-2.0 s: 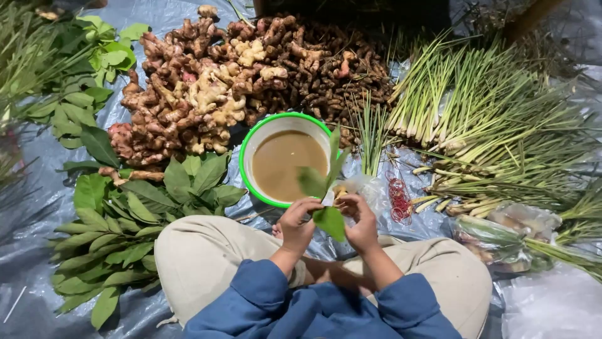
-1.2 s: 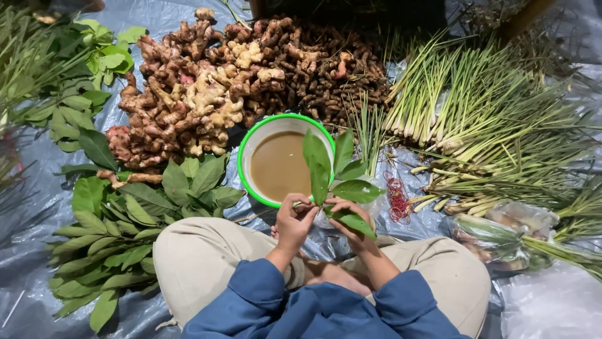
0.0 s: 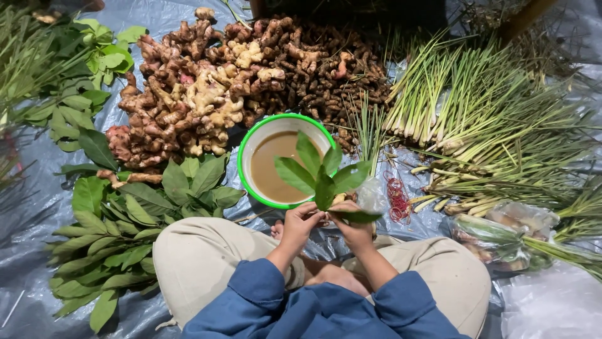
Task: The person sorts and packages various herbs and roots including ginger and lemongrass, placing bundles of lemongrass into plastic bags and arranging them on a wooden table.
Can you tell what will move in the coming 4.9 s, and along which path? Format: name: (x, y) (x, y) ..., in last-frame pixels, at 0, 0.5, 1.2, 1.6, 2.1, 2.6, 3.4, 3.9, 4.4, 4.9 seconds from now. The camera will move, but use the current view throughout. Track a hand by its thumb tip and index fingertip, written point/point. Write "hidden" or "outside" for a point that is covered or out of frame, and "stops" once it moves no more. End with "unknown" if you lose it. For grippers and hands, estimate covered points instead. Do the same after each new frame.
green leafy sprig: (322, 176) (324, 176) (329, 180) (324, 176) (284, 158) (168, 156) (159, 194) stops
small bunch of green leaves: hidden hidden hidden (331, 250) (309, 279) (311, 274) (343, 211) (275, 180) (323, 204) (340, 227)
clear plastic bag with root pieces: (365, 196) (365, 196) (365, 196) (365, 196) (365, 196) (365, 196) (365, 196) (365, 196) (353, 194) (358, 198)
left hand: (324, 213)/(323, 203) (328, 217)/(329, 208) (317, 207)/(316, 204) (323, 211)/(322, 203) (292, 192)/(293, 184) (200, 168)/(194, 164) (337, 227)/(331, 214) (273, 192)/(278, 192) (316, 211)/(314, 208) (327, 227)/(326, 224)
right hand: (325, 216)/(329, 211) (325, 221)/(327, 214) (327, 220)/(328, 215) (318, 232)/(316, 230) (297, 262)/(296, 260) (300, 259)/(299, 254) (314, 222)/(333, 209) (319, 236)/(328, 188) (377, 194)/(374, 187) (378, 196)/(375, 190)

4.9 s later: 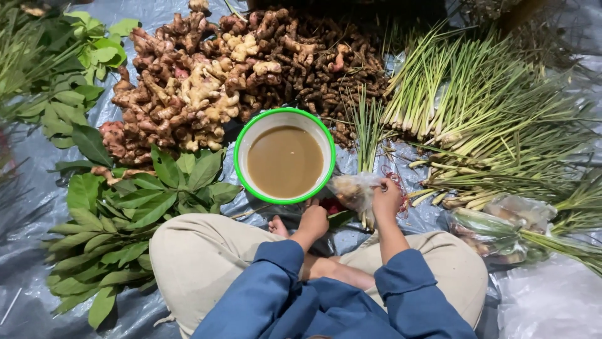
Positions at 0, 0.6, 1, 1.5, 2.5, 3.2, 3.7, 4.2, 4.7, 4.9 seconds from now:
small bunch of green leaves: (339, 219) (347, 215) (304, 186) (302, 195) (306, 199) (318, 185) (325, 201) (318, 185) (325, 204) (320, 201)
dark red cloth: (330, 205) (331, 193) (331, 184) (328, 195) (324, 205) (308, 201) (339, 183) (309, 203) (338, 189) (332, 191)
clear plastic bag with root pieces: (355, 190) (355, 188) (338, 199) (333, 192) stops
left hand: (326, 219)/(325, 217) (331, 217)/(329, 217) (299, 197)/(294, 201) (311, 202)/(307, 205) (311, 206)/(314, 205) (316, 201)/(319, 202) (325, 215)/(327, 209) (318, 206)/(320, 199) (324, 219)/(329, 212) (324, 206)/(328, 202)
right hand: (378, 188)/(375, 182) (377, 186)/(375, 181) (339, 199)/(345, 188) (320, 213)/(341, 180) (327, 211)/(323, 192) (315, 211)/(309, 202) (346, 188)/(343, 181) (318, 210)/(313, 201) (342, 191)/(338, 185) (334, 195)/(333, 187)

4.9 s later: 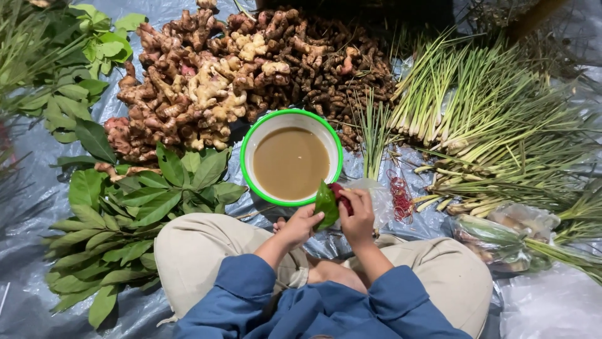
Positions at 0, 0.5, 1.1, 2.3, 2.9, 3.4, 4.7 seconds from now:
small bunch of green leaves: (325, 205) (317, 186) (319, 188) (326, 194) (324, 201) (323, 205) (325, 225)
dark red cloth: (340, 196) (309, 211) (313, 208) (324, 207) (325, 204) (354, 192) (329, 208)
left hand: (329, 211)/(333, 206) (313, 198)/(317, 199) (314, 209)/(320, 201) (319, 201)/(326, 200) (322, 221)/(326, 209) (318, 217)/(317, 197) (324, 235)/(328, 203)
right hand: (341, 200)/(340, 192) (316, 221)/(310, 215) (321, 221)/(315, 212) (329, 214)/(323, 209) (329, 214)/(322, 207) (362, 200)/(354, 192) (334, 213)/(327, 208)

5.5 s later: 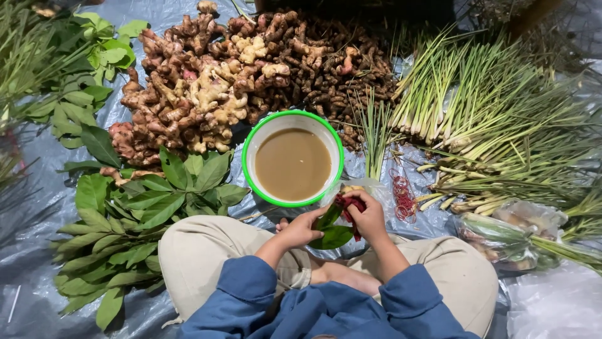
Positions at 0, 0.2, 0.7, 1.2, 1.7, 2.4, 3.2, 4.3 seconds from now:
small bunch of green leaves: (329, 226) (334, 211) (325, 213) (318, 206) (327, 200) (325, 198) (310, 191) (331, 206)
dark red cloth: (351, 209) (366, 202) (349, 210) (351, 220) (346, 217) (349, 213) (342, 217) (336, 203)
left hand: (322, 237)/(331, 208) (318, 223)/(322, 194) (320, 208)/(325, 198) (314, 210)/(318, 197) (325, 214)/(329, 210) (314, 201)/(321, 196) (307, 203)/(305, 195) (324, 218)/(333, 203)
right hand: (346, 207)/(341, 198) (362, 196)/(361, 189) (343, 209)/(341, 200) (347, 212)/(344, 204) (339, 208)/(339, 199) (350, 201)/(350, 193) (344, 205)/(343, 199) (338, 207)/(331, 200)

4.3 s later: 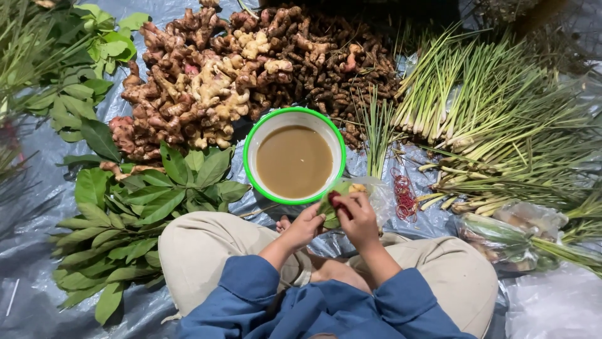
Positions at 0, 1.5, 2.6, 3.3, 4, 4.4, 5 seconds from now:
small bunch of green leaves: (333, 204) (318, 187) (321, 193) (316, 189) (324, 193) (316, 188) (295, 178)
dark red cloth: (338, 202) (323, 210) (346, 203) (338, 207) (350, 207) (361, 198) (309, 223)
left hand: (326, 217)/(334, 201) (312, 202)/(306, 182) (317, 205)/(309, 184) (313, 204)/(304, 183) (318, 206)/(312, 185) (306, 200)/(296, 181) (291, 192)/(279, 174)
right hand: (339, 206)/(333, 199) (331, 215)/(325, 208) (345, 203)/(343, 195) (339, 207)/(337, 199) (347, 203)/(348, 195) (361, 197)/(359, 191) (312, 237)/(309, 223)

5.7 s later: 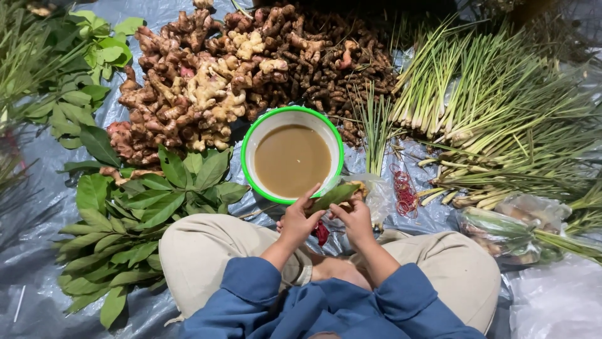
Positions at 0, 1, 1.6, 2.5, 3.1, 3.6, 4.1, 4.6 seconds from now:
small bunch of green leaves: (333, 197) (339, 201) (339, 204) (344, 207) (345, 206) (346, 208) (348, 209) (349, 214)
clear plastic bag with root pieces: (362, 198) (351, 199) (352, 200) (356, 201) (357, 203) (360, 208) stops
small bunch of lemongrass stalks: (373, 148) (373, 148) (373, 148) (373, 148) (373, 148) (377, 153) (397, 151) (367, 124)
left hand: (325, 214)/(317, 184) (316, 214)/(316, 197) (324, 218)/(329, 203) (316, 210)/(319, 196) (315, 209)/(318, 197) (315, 209)/(319, 197) (315, 208)/(317, 195) (348, 207)/(332, 172)
right hand: (331, 206)/(334, 199) (349, 203)/(346, 194) (347, 206)/(341, 196) (390, 208)/(391, 207) (388, 200)/(382, 197) (380, 202)/(378, 202) (390, 203)/(395, 208) (360, 217)/(363, 214)

